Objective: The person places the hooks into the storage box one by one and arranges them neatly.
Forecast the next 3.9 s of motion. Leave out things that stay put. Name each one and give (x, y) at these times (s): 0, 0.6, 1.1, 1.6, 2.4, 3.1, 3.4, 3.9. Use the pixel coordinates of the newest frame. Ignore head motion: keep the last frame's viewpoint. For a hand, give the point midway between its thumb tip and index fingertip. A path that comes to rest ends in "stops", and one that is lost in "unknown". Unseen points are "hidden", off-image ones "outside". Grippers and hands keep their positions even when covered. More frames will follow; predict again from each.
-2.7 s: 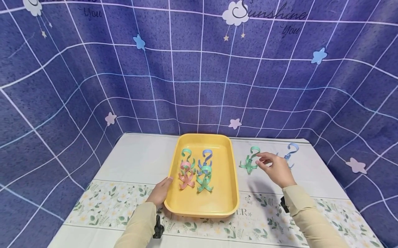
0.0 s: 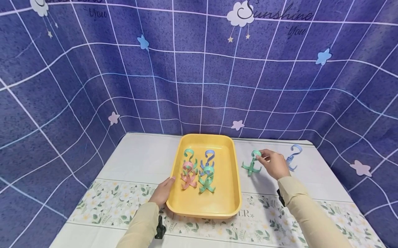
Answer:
green plastic claw hook: (252, 163) (254, 166) (256, 166) (255, 166) (251, 167) (242, 170) (234, 173) (223, 178)
right hand: (254, 154) (255, 154) (256, 154) (256, 153) (249, 156) (240, 158) (232, 160) (220, 165)

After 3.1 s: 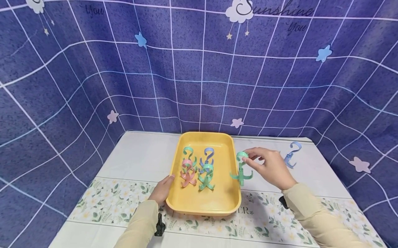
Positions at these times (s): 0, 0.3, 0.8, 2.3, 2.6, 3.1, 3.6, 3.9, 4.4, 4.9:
green plastic claw hook: (241, 169) (233, 172) (222, 177) (191, 187) (190, 188) (189, 189) (187, 191) stops
right hand: (239, 156) (232, 158) (219, 163) (187, 175) (186, 177) (186, 180) (183, 182) (182, 183) (185, 182) (191, 177)

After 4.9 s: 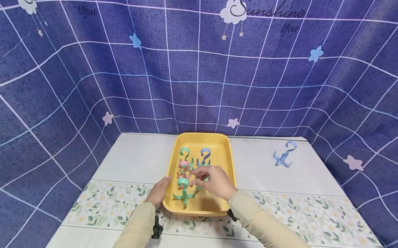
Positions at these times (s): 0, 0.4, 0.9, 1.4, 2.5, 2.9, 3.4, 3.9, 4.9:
right hand: (188, 179) (195, 176) (205, 173) (218, 170) (253, 163) (265, 160) (279, 155) (286, 147) (290, 147)

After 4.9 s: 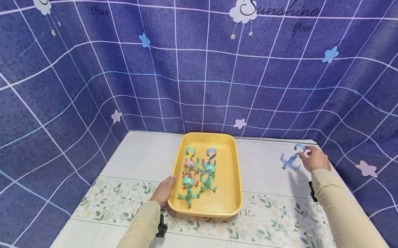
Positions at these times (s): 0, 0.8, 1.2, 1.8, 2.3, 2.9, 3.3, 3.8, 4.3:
blue plastic claw hook: (292, 158) (293, 160) (290, 162) (283, 165) (281, 164) (271, 166) (258, 170) (244, 175) (230, 182)
right hand: (299, 150) (297, 149) (295, 151) (288, 150) (285, 151) (275, 153) (263, 155) (248, 160) (232, 167)

